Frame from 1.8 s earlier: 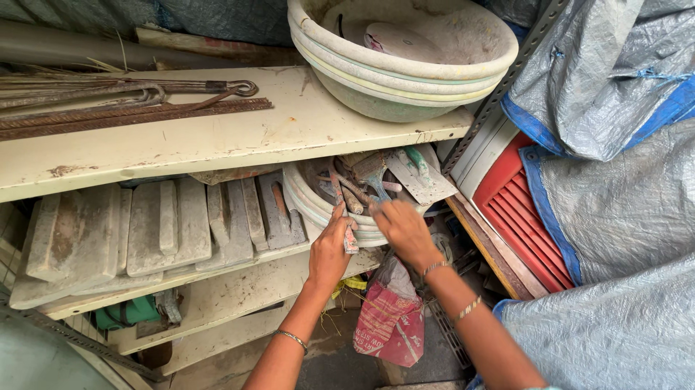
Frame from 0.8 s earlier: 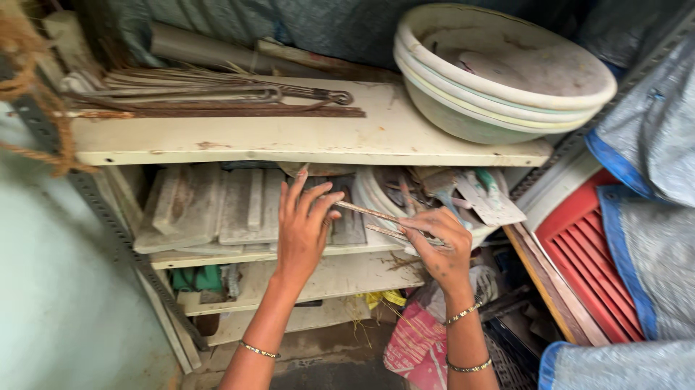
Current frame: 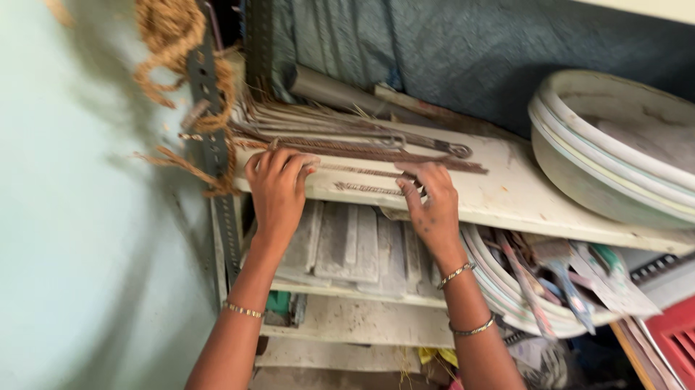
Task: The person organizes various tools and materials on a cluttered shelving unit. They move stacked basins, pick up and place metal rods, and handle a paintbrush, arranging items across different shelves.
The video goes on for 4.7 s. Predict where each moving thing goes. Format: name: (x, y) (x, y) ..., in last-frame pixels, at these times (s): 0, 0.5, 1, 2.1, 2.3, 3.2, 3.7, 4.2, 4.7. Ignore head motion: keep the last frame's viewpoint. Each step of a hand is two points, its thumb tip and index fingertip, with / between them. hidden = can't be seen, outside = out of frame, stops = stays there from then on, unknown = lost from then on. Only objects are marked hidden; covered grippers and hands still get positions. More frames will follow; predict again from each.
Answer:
ribbed rebar rod with looped ends: (358, 175) (345, 139) (347, 146) (308, 127) stops
flat metal bar with orange paint: (526, 284) (526, 284) (526, 284) (526, 284) (526, 284) (526, 284) (526, 284) (508, 262) (492, 255)
left hand: (310, 167)/(313, 161) (301, 133)/(302, 124) (313, 129)/(302, 98) (373, 189)/(374, 152) (443, 267)/(454, 232) (530, 332)/(526, 305) (514, 328)/(521, 300) (506, 301)/(497, 277) (500, 281)/(481, 258)
right hand: (400, 182)/(400, 167) (377, 139)/(379, 133) (365, 146)/(377, 112) (453, 202)/(451, 182) (503, 255)/(509, 235) (534, 320)/(544, 304) (529, 319)/(542, 303) (531, 319)/(543, 303) (497, 284)/(487, 274)

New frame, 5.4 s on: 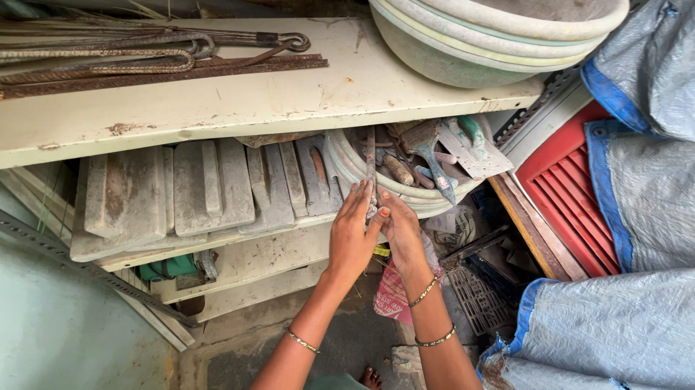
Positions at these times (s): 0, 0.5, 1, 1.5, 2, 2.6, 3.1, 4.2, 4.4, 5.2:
flat metal bar with orange paint: (371, 173) (379, 173) (379, 173) (379, 173) (379, 173) (375, 175) (377, 173) (358, 197) (322, 205) (132, 95)
left hand: (386, 210)/(369, 183) (415, 236)/(412, 205) (429, 227)/(448, 190) (428, 221)/(438, 184) (409, 233)/(418, 212) (330, 220)/(330, 198) (327, 227)/(328, 199) (343, 194)/(339, 178) (310, 210)/(307, 195) (106, 105)/(88, 88)
right hand: (387, 195)/(375, 188) (435, 206)/(436, 197) (445, 221)/(452, 196) (449, 221)/(450, 199) (440, 216)/(449, 196) (382, 182)/(389, 174) (379, 187)/(379, 181) (431, 254)/(414, 229) (419, 248)/(396, 223) (240, 109)/(219, 83)

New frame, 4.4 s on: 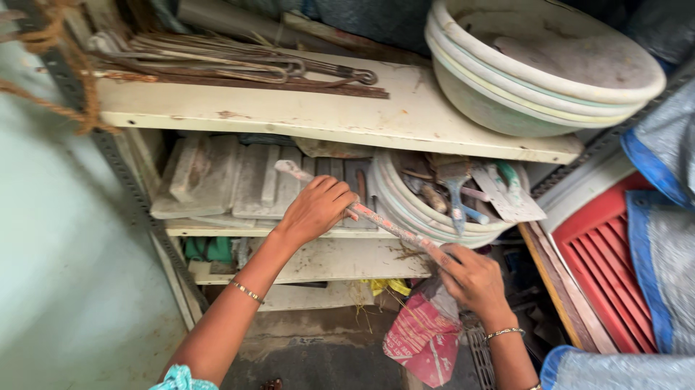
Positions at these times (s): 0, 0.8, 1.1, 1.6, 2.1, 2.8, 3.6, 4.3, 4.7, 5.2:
flat metal bar with orange paint: (364, 212) (246, 102) (243, 96) (249, 98) (251, 100) (241, 94) stops
left hand: (352, 215)/(353, 201) (224, 105)/(217, 92) (210, 101)/(201, 84) (216, 103)/(207, 91) (217, 107)/(214, 93) (211, 88)/(205, 67) (381, 206)/(399, 191) (441, 210)/(436, 196) (443, 216)/(436, 201) (445, 216)/(435, 199)
right hand: (443, 268)/(426, 239) (318, 121)/(308, 100) (294, 109)/(289, 88) (290, 109)/(285, 86) (289, 102)/(285, 89) (319, 102)/(302, 85) (441, 218)/(449, 196) (455, 230)/(462, 216) stops

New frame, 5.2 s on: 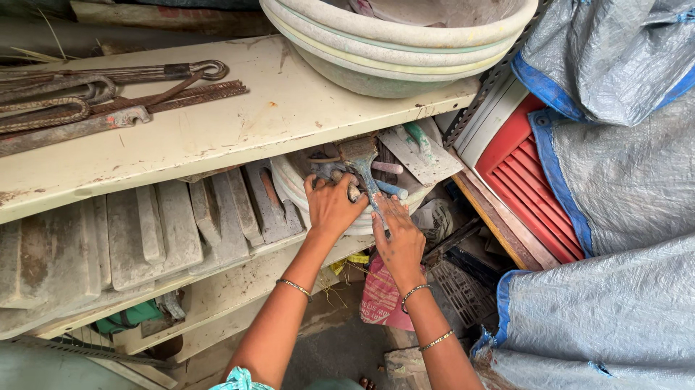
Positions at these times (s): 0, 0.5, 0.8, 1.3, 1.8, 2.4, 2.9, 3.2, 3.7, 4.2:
thin curved rusty hooked rod: hidden hidden hidden hidden hidden hidden hidden hidden (364, 177) (388, 187)
blue-handled paintbrush: (363, 167) (363, 163) (363, 162) (360, 163) (345, 154) (332, 156) stops
wooden-handled tool: (349, 186) (348, 180) (325, 162) (337, 192) (347, 194) stops
left hand: (366, 195)/(351, 179) (356, 183)/(344, 169) (341, 162)/(329, 151) (352, 198)/(336, 179) (344, 198)/(335, 171) (355, 209)/(335, 176) (357, 213)/(336, 177) (357, 213)/(335, 176) stops
right hand: (375, 213)/(379, 196) (375, 210)/(380, 191) (374, 209)/(377, 190) (375, 213)/(375, 189) (349, 195)/(356, 173) (376, 191)/(362, 179) (363, 195)/(357, 177) (363, 190)/(370, 179) (365, 177)/(373, 174) (411, 201)/(415, 191)

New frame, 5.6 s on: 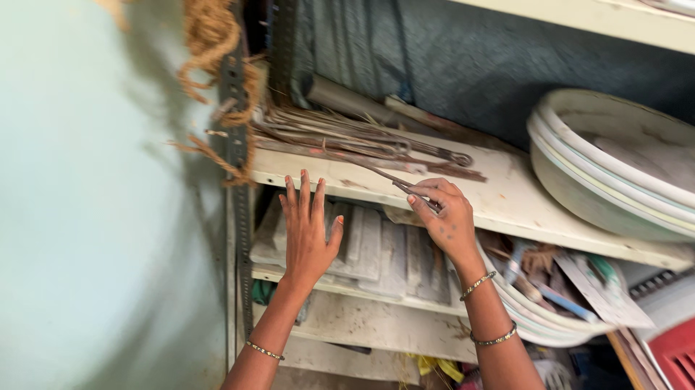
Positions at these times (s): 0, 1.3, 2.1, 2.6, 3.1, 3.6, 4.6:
thin curved rusty hooked rod: (375, 170) (343, 152) (317, 146) stops
tool with light blue handle: (567, 303) (567, 303) (567, 303) (567, 303) (562, 301) (554, 300) (532, 299)
tool with pink handle: (567, 292) (567, 292) (567, 292) (567, 292) (567, 292) (567, 292) (538, 291)
left hand: (339, 217)/(321, 178) (323, 185)/(293, 149) (391, 202)/(356, 159) (514, 305)/(509, 249) (541, 316)/(533, 277) (535, 310)/(534, 283) (532, 310)/(529, 289)
right hand: (409, 198)/(411, 191) (357, 160)/(357, 139) (460, 223)/(462, 204) (548, 304)/(556, 286) (560, 331)/(576, 315) (562, 323)/(571, 310) (545, 317)/(551, 311)

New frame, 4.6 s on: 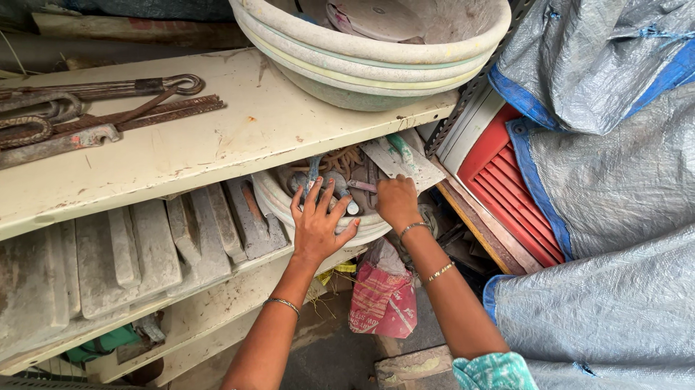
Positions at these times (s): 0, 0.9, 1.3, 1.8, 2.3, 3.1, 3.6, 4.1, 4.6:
dark straight rod with hook: hidden hidden hidden (370, 173) (370, 175) (379, 173) (391, 186) (387, 195) (373, 200)
wooden-handled tool: (347, 203) (344, 212) (344, 212) (345, 213) (345, 212) (347, 211) (348, 211) (346, 206) (325, 207)
tool with pink handle: (364, 186) (359, 195) (346, 199) (347, 200) (348, 200) (349, 200) (350, 199) (361, 199) (361, 199)
left hand: (357, 218)/(347, 198) (362, 208)/(352, 181) (359, 204)/(350, 197) (357, 205)/(351, 196) (357, 204)/(350, 196) (358, 205)/(351, 195) (362, 204)/(353, 194) (365, 209)/(348, 187) (330, 227)/(304, 203)
right hand: (381, 203)/(384, 195) (369, 181)/(356, 194) (366, 192)/(368, 188) (365, 206)/(371, 193) (361, 198)/(374, 194) (401, 188)/(392, 176) (431, 197)/(420, 190) (443, 207)/(433, 190) (445, 209)/(431, 187)

